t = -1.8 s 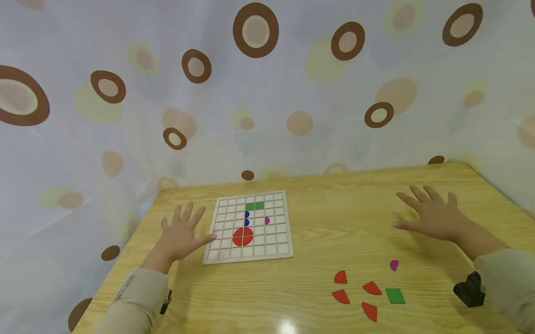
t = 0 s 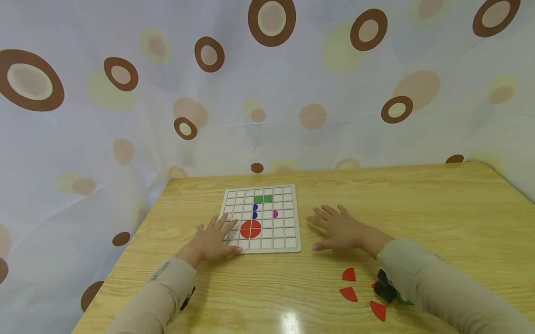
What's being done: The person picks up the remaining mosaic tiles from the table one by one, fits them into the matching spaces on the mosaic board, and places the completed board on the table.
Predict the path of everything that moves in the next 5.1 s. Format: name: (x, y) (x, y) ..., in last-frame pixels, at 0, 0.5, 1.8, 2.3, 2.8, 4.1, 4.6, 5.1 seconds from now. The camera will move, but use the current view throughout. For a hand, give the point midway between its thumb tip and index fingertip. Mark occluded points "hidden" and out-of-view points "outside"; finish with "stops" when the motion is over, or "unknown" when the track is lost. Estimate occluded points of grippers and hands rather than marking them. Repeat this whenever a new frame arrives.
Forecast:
white grid mosaic board: (258, 218) (258, 218) (258, 218) (262, 220) (266, 222) (283, 228) (289, 229) (295, 230)
right hand: (314, 229) (302, 237) (295, 236) unknown

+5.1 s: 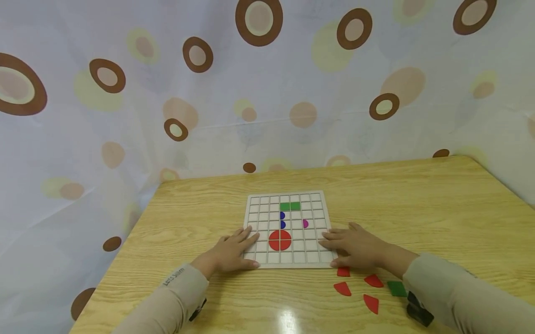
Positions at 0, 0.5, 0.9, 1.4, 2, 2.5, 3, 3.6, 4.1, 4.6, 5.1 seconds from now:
red quarter-circle tile: (374, 281) (374, 281) (374, 281) (374, 281) (374, 281) (372, 280) (372, 280) (365, 272) (350, 262) (340, 255) (332, 250)

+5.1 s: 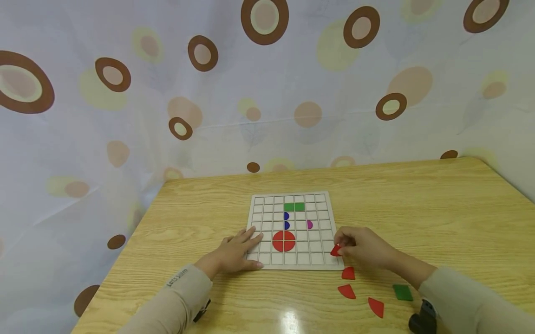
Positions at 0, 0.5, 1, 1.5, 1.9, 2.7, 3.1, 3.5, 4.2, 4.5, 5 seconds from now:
red quarter-circle tile: (336, 251) (328, 246) (321, 245) (317, 246) stops
right hand: (340, 245) (330, 241) (324, 237) (320, 238) (317, 240) (317, 240) (319, 239) (323, 241) (323, 238) (327, 238) (342, 244)

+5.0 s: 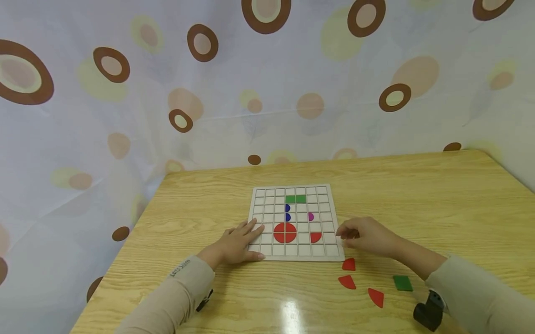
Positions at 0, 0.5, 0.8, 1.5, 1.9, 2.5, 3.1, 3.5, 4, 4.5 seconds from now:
red quarter-circle tile: (376, 297) (376, 297) (376, 297) (376, 297) (374, 296) (374, 295) (374, 291) (373, 288) (364, 278) (346, 261)
right hand: (343, 237) (357, 253) (364, 265) (370, 286) (371, 292) (372, 292) (372, 286) (371, 280) (364, 273) (348, 255)

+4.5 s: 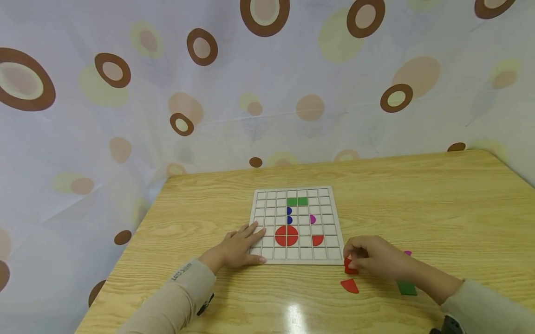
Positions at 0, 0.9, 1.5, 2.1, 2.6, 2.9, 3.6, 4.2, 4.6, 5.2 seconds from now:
red quarter-circle tile: (349, 264) (329, 245) (315, 238) (308, 237) stops
right hand: (350, 258) (330, 239) (318, 234) (310, 232) (308, 233) (308, 234) (309, 233) (315, 232) (322, 236) (334, 247)

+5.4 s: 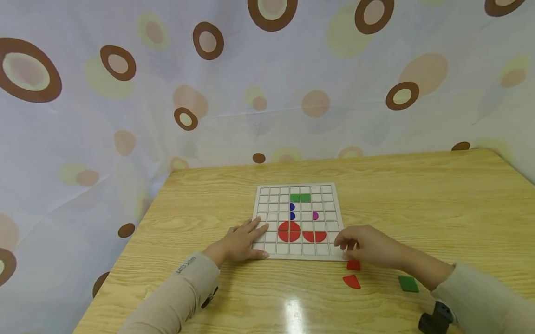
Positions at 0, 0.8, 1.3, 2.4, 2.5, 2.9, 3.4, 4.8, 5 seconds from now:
red quarter-circle tile: (352, 281) (352, 281) (351, 282) (352, 287) (352, 287) (350, 285) (350, 276) (329, 232) (327, 229)
right hand: (341, 248) (356, 275) (354, 278) (355, 282) (354, 282) (354, 280) (353, 272) (332, 228) (330, 225)

